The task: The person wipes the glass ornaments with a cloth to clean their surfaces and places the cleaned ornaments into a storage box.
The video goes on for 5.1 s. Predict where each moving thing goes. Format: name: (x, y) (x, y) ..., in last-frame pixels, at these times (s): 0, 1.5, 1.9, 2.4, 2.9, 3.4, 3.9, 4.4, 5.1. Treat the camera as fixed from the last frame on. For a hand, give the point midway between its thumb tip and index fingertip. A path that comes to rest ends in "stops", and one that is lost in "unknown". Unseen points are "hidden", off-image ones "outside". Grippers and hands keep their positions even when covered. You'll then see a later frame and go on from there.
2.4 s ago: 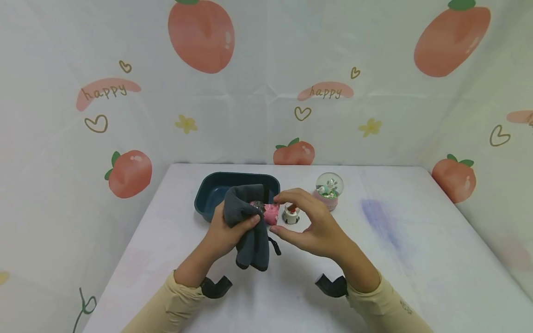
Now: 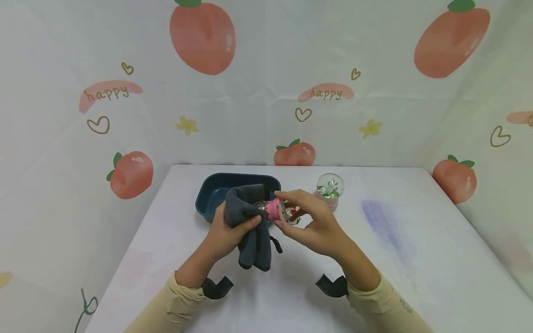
small snow globe with bright pink base: (270, 210) (284, 209) (282, 212) (278, 214) (273, 213) stops

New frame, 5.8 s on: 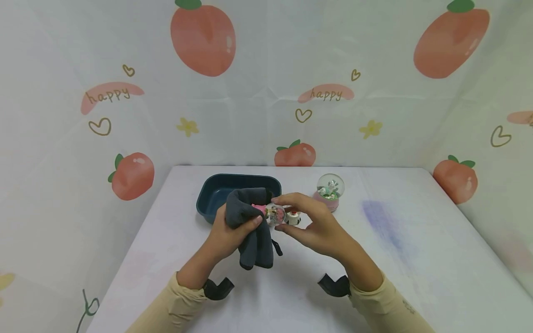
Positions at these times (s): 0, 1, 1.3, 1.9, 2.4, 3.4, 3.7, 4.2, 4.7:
dark gray cloth: (252, 225) (251, 225) (251, 225) (246, 221) (240, 217) stops
small snow globe with bright pink base: (270, 214) (270, 215) (269, 215) (273, 208) (269, 191) (265, 191) stops
left hand: (256, 211) (256, 211) (256, 211) (250, 209) (243, 206) stops
right hand: (273, 219) (273, 217) (272, 220) (282, 207) (276, 189) (262, 191) stops

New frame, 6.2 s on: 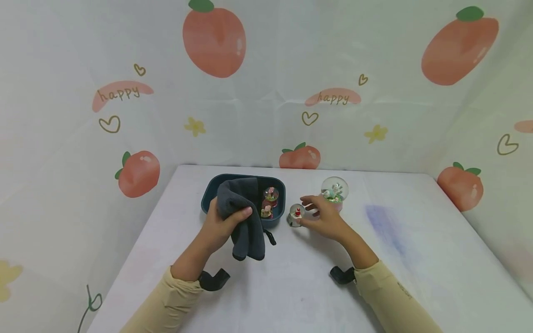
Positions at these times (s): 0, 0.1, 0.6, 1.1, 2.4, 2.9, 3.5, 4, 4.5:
small snow globe with white base and red figure: (297, 216) (297, 216) (296, 215) (296, 216) (283, 204) (269, 208) stops
left hand: (246, 205) (245, 204) (244, 202) (245, 203) (252, 206) stops
right hand: (297, 211) (296, 212) (293, 218) (294, 221) (287, 212) (273, 213) stops

